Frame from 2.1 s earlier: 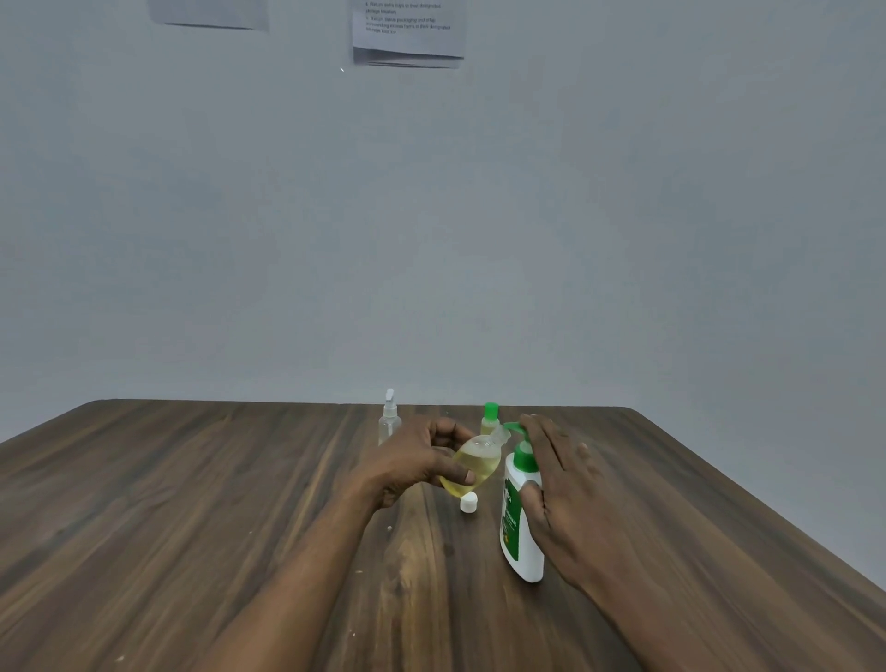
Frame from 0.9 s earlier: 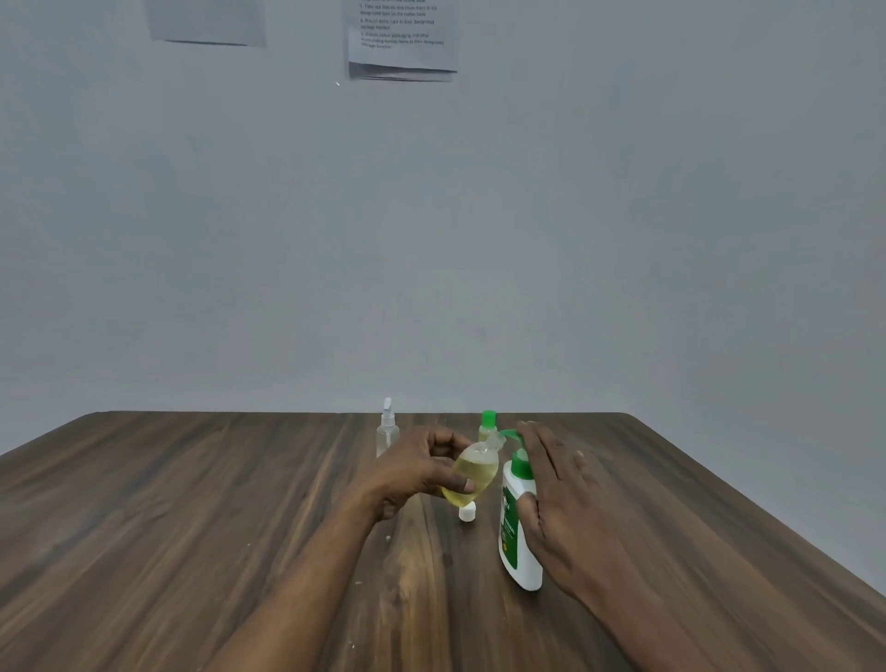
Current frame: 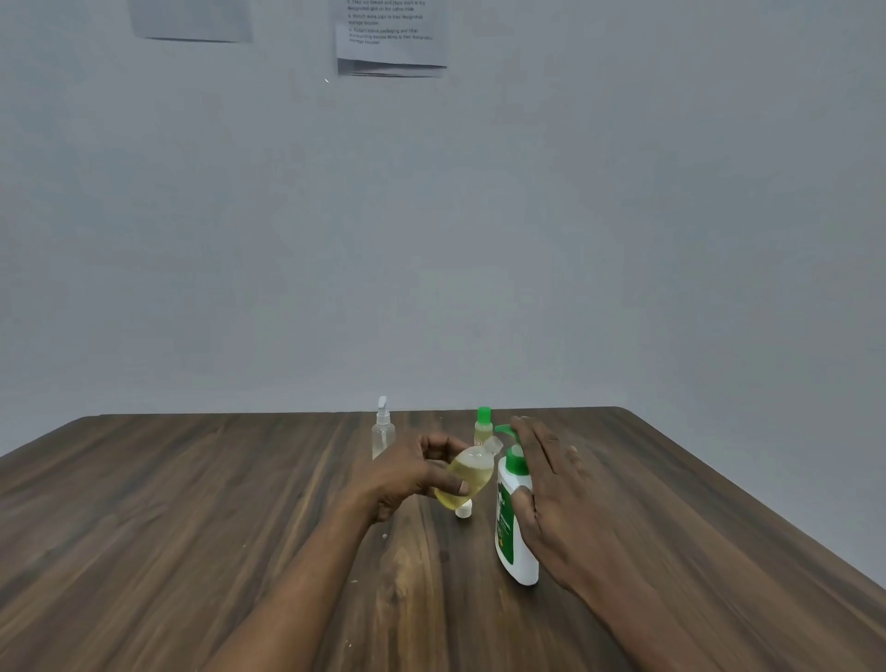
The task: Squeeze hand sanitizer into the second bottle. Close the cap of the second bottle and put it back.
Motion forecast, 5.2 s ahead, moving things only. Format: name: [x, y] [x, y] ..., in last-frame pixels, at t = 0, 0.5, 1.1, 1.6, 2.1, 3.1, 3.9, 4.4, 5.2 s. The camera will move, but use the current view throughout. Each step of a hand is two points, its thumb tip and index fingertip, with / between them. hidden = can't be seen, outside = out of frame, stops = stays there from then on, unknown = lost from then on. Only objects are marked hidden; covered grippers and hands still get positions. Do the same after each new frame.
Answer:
small oval clear bottle of yellow liquid: [468, 474] [467, 468] [465, 465] [465, 466] [470, 462] [421, 528] [403, 529] stops
small white bottle cap: [464, 511] [464, 511] [464, 511] [464, 511] [464, 511] [464, 511] [464, 511] [458, 504] [405, 485]
white sanitizer bottle with green pump: [516, 517] [514, 517] [515, 517] [513, 517] [516, 519] [547, 499] [543, 482] stops
left hand: [469, 492]/[476, 459] [469, 483]/[477, 452] [469, 483]/[475, 451] [470, 482]/[475, 450] [470, 482]/[470, 449] [423, 546]/[417, 508] [412, 547]/[405, 514] stops
right hand: [521, 483]/[517, 415] [522, 486]/[511, 423] [523, 484]/[514, 416] [521, 487]/[515, 417] [511, 491]/[519, 417] [529, 493]/[540, 484] [508, 500]/[508, 476] [459, 498]/[457, 503] [401, 493]/[408, 484]

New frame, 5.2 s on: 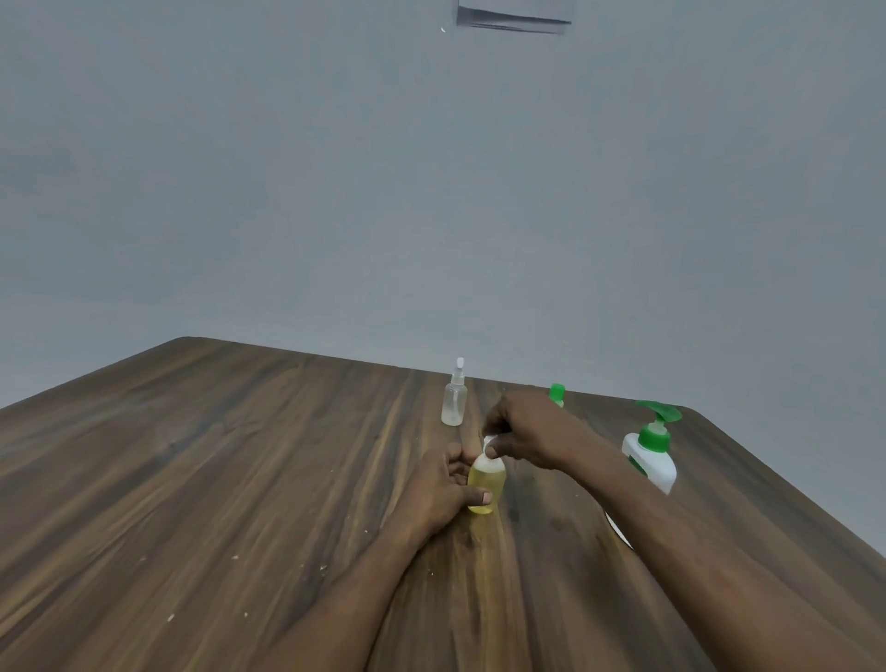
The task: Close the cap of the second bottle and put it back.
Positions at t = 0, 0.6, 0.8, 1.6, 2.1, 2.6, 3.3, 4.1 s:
small oval clear bottle of yellow liquid: [486, 482] [486, 482] [486, 484] [487, 485] [505, 401] [503, 404] stops
small white bottle cap: [490, 443] [491, 443] [491, 447] [491, 446] [508, 374] stops
left hand: [488, 500]/[486, 466] [488, 499]/[487, 465] [488, 501]/[487, 468] [485, 504]/[486, 470] [456, 434]/[454, 448] [470, 442]/[462, 459] [457, 446]/[455, 462] [448, 440]/[441, 441]
right hand: [487, 450]/[493, 443] [493, 445]/[481, 427] [489, 450]/[484, 432] [487, 447]/[492, 443] [512, 372]/[513, 365] [511, 380]/[507, 372] [527, 350]/[518, 348] [466, 374]/[468, 370]

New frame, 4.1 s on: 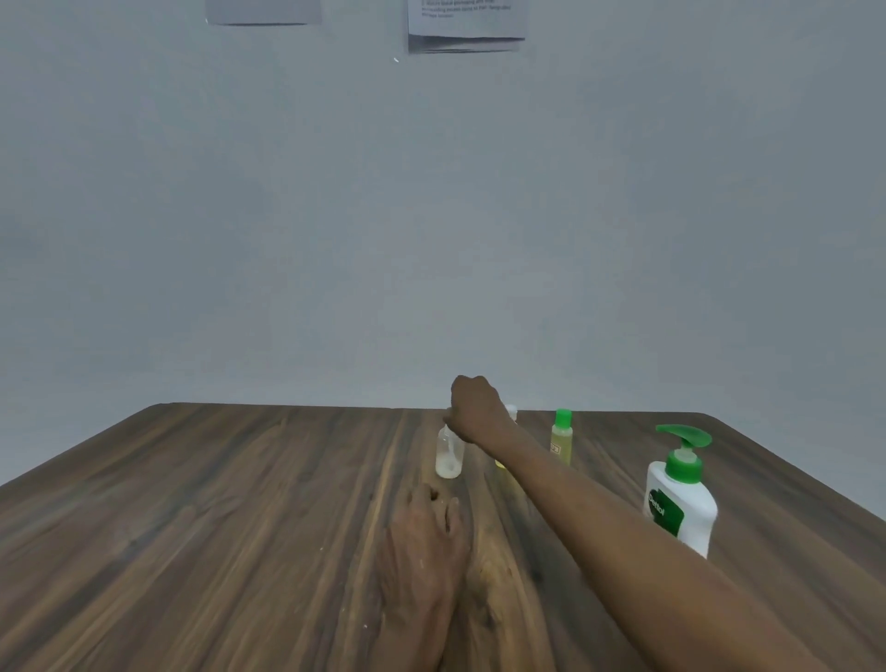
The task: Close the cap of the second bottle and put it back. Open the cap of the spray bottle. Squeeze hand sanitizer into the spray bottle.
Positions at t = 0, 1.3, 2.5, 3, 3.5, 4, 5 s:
white sanitizer bottle with green pump: [678, 509] [678, 509] [678, 509] [678, 509] [678, 509] [678, 509] [681, 529]
clear cylindrical spray bottle: [448, 453] [502, 585] [499, 584] [498, 572] stops
white spray pump cap with tube: hidden [502, 514] [502, 512] [530, 433] [518, 497] [524, 517] [549, 522]
left hand: [450, 495]/[442, 497] [511, 581]/[499, 549] [504, 583]/[494, 553] [517, 579]/[494, 549] [516, 579]/[492, 544] [517, 581]/[490, 539] [507, 595]/[491, 547]
right hand: [462, 413]/[463, 409] [488, 544]/[505, 472] [489, 534]/[505, 522] [518, 446]/[524, 428] [540, 498]/[526, 488] [539, 507]/[524, 487] [651, 507]/[704, 448]

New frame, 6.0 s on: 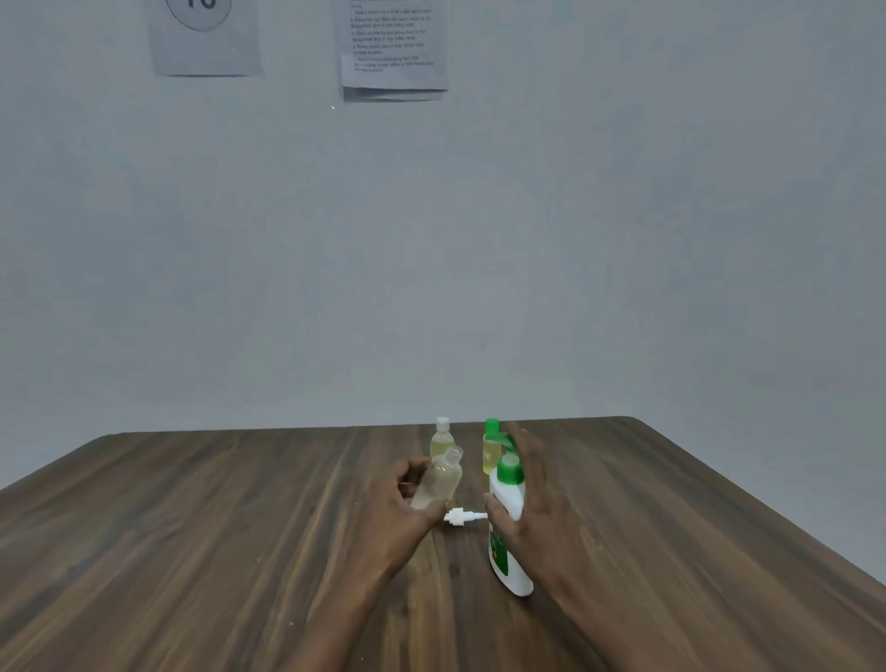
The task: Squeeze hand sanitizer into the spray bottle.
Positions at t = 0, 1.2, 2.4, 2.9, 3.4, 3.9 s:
clear cylindrical spray bottle: [438, 482] [474, 438] [434, 474] [444, 465] stops
left hand: [456, 491]/[441, 467] [486, 453]/[479, 435] [434, 498]/[430, 462] [440, 477]/[434, 453] [449, 491]/[438, 454] [441, 494]/[430, 460]
right hand: [489, 494]/[512, 425] [486, 521]/[488, 500] [484, 496]/[516, 427] [493, 497]/[506, 425] [485, 487]/[505, 428] [489, 483]/[501, 429]

